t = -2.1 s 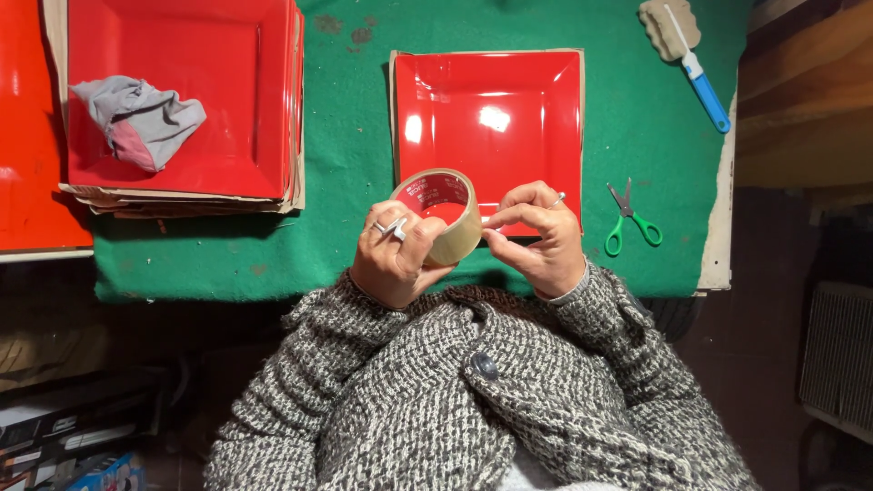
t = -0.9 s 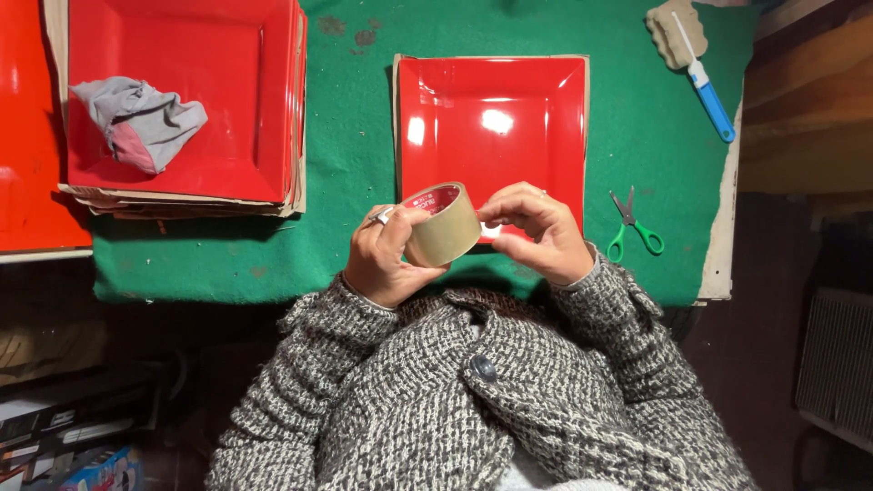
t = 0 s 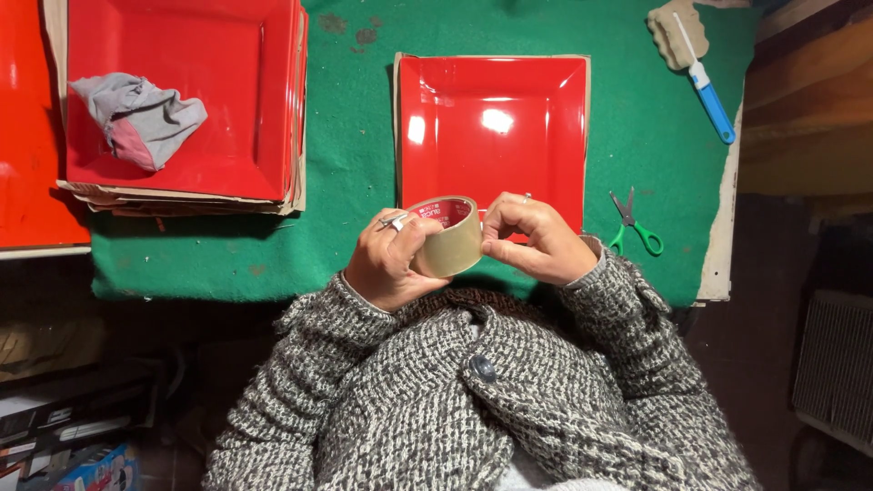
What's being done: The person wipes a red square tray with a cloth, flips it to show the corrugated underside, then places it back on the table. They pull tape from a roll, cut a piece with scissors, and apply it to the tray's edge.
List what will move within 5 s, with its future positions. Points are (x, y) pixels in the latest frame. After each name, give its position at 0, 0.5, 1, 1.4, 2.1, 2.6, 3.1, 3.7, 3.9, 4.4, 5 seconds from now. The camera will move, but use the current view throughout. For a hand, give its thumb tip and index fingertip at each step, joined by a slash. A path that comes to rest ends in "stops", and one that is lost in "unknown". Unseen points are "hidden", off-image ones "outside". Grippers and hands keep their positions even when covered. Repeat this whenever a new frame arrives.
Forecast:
roll of clear packing tape: (443, 236) (451, 245) (444, 244) (439, 245) (459, 252) (467, 248) (475, 245) (468, 249) (466, 251) (460, 257) (457, 263)
green-handled scissors: (630, 225) (630, 225) (630, 225) (630, 225) (630, 225) hidden hidden (636, 207) (645, 214) (685, 221) (517, 254)
left hand: (452, 272)/(438, 226) (450, 278)/(438, 230) (449, 281)/(421, 232) (450, 280)/(419, 243) (451, 302)/(451, 258) (465, 256)/(462, 230) (476, 249)/(502, 202) (471, 254)/(493, 203) (470, 260)/(491, 204) (467, 269)/(487, 207) (463, 279)/(486, 218)
right hand: (486, 249)/(495, 242) (498, 243)/(509, 250) (547, 211)/(549, 224) (555, 189)/(556, 201) (519, 206)/(495, 209) (498, 211)/(496, 200) (526, 198)/(530, 180) (621, 238)/(642, 207) (644, 236)/(663, 209) (695, 247)/(702, 221) (550, 287)/(527, 250)

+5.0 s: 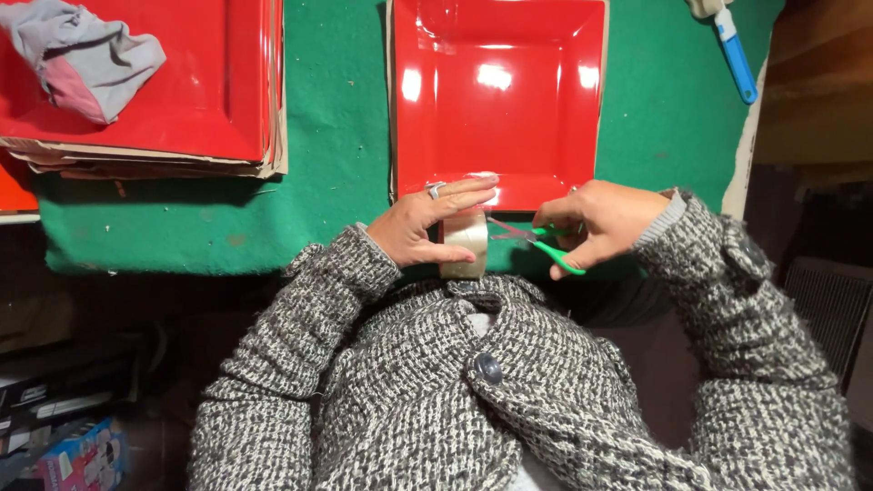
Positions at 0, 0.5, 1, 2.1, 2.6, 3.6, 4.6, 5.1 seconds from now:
roll of clear packing tape: (464, 243) (455, 243) (454, 243) (449, 244) (451, 241) (457, 245) (458, 242) (449, 231)
green-handled scissors: (536, 240) (505, 226) (501, 227) (488, 224) (675, 155) (653, 188) stops
piece of clear tape: hidden hidden hidden (463, 190) (450, 171) (449, 173) (406, 160) (377, 159)
left hand: (469, 260)/(496, 195) (465, 265)/(491, 198) (464, 266)/(491, 197) (465, 265)/(481, 187) (467, 250)/(467, 168) (471, 253)/(465, 169) (453, 231)/(423, 156) (434, 227)/(395, 155)
right hand: (560, 268)/(535, 228) (545, 252)/(514, 223) (541, 256)/(514, 227) (530, 246)/(499, 217) (643, 198)/(682, 180) (484, 252)/(480, 239) (481, 230)/(484, 234) (485, 224)/(486, 208)

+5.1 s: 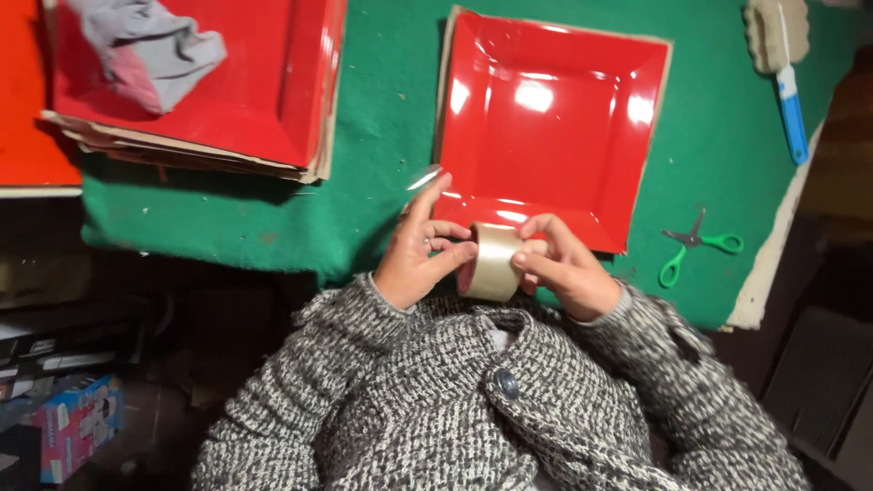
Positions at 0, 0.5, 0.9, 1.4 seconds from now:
roll of clear packing tape: (490, 262) (370, 70) (380, 79) (380, 79)
piece of clear tape: (424, 179) (340, 174) (459, 182) hidden
left hand: (472, 253)/(441, 177) (380, 217)/(355, 167) (451, 232)/(458, 194) (537, 230)/(566, 199)
right hand: (521, 256)/(523, 239) (399, 115)/(386, 94) (473, 205)/(452, 171) (722, 77)/(721, 80)

